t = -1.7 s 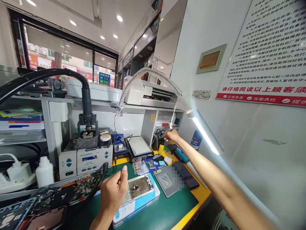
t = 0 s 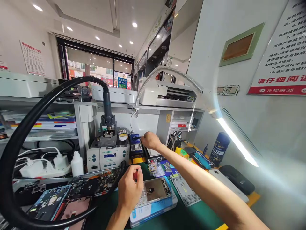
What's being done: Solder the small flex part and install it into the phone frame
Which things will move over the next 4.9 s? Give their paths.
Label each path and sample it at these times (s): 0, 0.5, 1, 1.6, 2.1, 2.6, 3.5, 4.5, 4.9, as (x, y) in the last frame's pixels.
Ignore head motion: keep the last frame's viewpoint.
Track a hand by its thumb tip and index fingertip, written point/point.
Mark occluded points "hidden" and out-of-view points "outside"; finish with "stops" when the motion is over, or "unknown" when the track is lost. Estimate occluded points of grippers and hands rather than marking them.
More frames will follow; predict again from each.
silver phone frame: (153, 192) (153, 192) (153, 192) (153, 192) (153, 192) (153, 192) (147, 193) (142, 173) (144, 173)
gray soldering iron: (142, 138) (169, 155) (179, 158) (184, 156) (188, 166) (193, 161) (162, 180) (151, 165) (169, 156)
left hand: (140, 170)/(141, 170) (145, 171)/(145, 163) (162, 166)/(161, 159) (174, 163)/(170, 158) (173, 179)/(169, 173) (175, 175)/(170, 172) (137, 161)/(135, 162) (153, 191)/(146, 197) (146, 188)/(150, 195)
right hand: (140, 138)/(142, 137) (170, 154)/(171, 155) (179, 154)/(179, 148) (180, 151)/(180, 151) (189, 154)/(189, 155) (190, 155)/(189, 157) (162, 202)/(163, 187) (145, 169)/(151, 169) (167, 146)/(167, 157)

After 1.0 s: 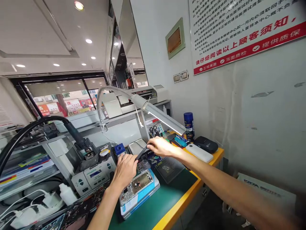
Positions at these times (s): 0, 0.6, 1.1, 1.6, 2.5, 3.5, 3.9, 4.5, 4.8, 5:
silver phone frame: (137, 187) (137, 187) (137, 187) (137, 187) (135, 187) (130, 174) stops
gray soldering iron: (145, 150) (158, 145) (165, 152) (168, 146) (140, 172) (132, 165) (142, 151) (143, 157) stops
left hand: (138, 161)/(137, 156) (149, 155)/(147, 152) (157, 167)/(155, 164) (157, 163)/(154, 163) (114, 166)/(113, 169) (136, 184)/(132, 191) (129, 185)/(134, 188) (140, 192)/(140, 184) (141, 193)/(140, 186) (135, 192)/(139, 186)
right hand: (147, 146)/(147, 141) (155, 143)/(156, 143) (165, 142)/(166, 142) (166, 141)/(167, 143) (144, 189)/(143, 177) (130, 170)/(135, 168) (140, 143)/(143, 153) (142, 155)/(149, 162) (141, 159)/(142, 163) (142, 164)/(145, 167)

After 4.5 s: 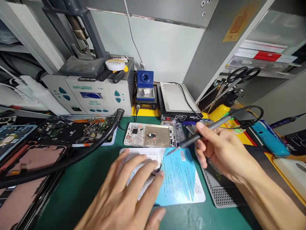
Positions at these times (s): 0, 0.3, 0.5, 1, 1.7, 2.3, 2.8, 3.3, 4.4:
gray soldering iron: (201, 134) (200, 134) (201, 136) (204, 136) (205, 137) (195, 150) (202, 145) (201, 144) (196, 147)
small black flex cable: (157, 170) (158, 168) (159, 166) (155, 169) (148, 173) (150, 178) (150, 178) (147, 177) (153, 174)
left hand: (159, 201)/(163, 178) (158, 197)/(159, 175) (147, 183)/(158, 176) unknown
right hand: (197, 124)/(204, 149) (191, 135)/(184, 140) (186, 143)/(189, 153) (187, 140)/(191, 146) (188, 138)/(194, 145) (174, 164)/(183, 176) (184, 149)/(189, 157) (184, 149)/(188, 159) (175, 150)/(176, 159)

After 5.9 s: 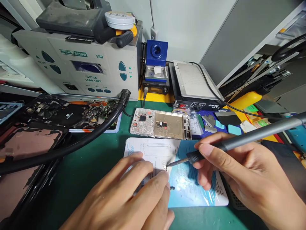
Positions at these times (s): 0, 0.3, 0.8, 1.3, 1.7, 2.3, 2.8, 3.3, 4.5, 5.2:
gray soldering iron: (231, 142) (229, 141) (237, 149) (234, 153) (233, 147) (233, 149) (231, 151) (232, 152) stops
right hand: (200, 136)/(191, 142) (198, 146)/(196, 149) (211, 161)/(209, 156) (210, 160)/(200, 157) (206, 151)/(199, 143) (200, 149)/(197, 163) (194, 151)/(197, 169) (194, 152)/(195, 167) (192, 149)/(193, 165) (193, 150)/(188, 153)

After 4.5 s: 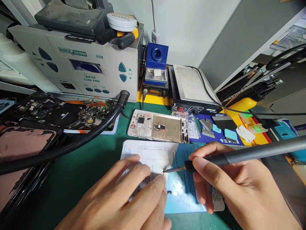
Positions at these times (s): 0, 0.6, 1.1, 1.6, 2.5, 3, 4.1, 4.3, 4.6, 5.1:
gray soldering iron: (231, 157) (231, 158) (232, 156) (235, 157) (241, 162) (251, 160) (251, 164) (249, 165) (235, 164) (229, 164)
small black flex cable: (164, 174) (164, 174) (163, 174) (162, 181) (164, 191) (166, 192) (165, 180) stops
left hand: (157, 206)/(162, 196) (154, 207)/(163, 200) (150, 201)/(164, 199) (142, 193)/(154, 195) (145, 205)/(164, 211) (148, 219)/(161, 214) (145, 225)/(166, 202) (142, 219)/(166, 200) (153, 213)/(171, 200) (154, 200)/(171, 196)
right hand: (190, 154)/(191, 169) (191, 155)/(186, 157) (195, 154)/(194, 169) (196, 155)/(196, 172) (199, 160)/(206, 184) (206, 156)/(213, 172) (203, 160)/(210, 183) (202, 159)/(207, 182) (198, 157)/(203, 184) (197, 161)/(202, 191)

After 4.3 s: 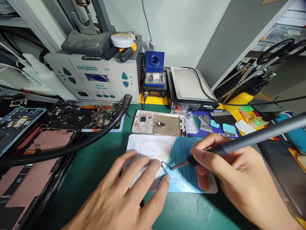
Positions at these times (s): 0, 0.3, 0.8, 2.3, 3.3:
gray soldering iron: (229, 147) (219, 148) (214, 148) (211, 147) (220, 142)
left hand: (145, 198)/(165, 184) (154, 193)/(169, 183) (156, 184)/(170, 181) (159, 183)/(170, 180) (154, 185)/(173, 181)
right hand: (191, 145)/(197, 165) (189, 145)/(195, 168) (189, 148)/(194, 173) (182, 142)/(188, 163) (197, 144)/(195, 148)

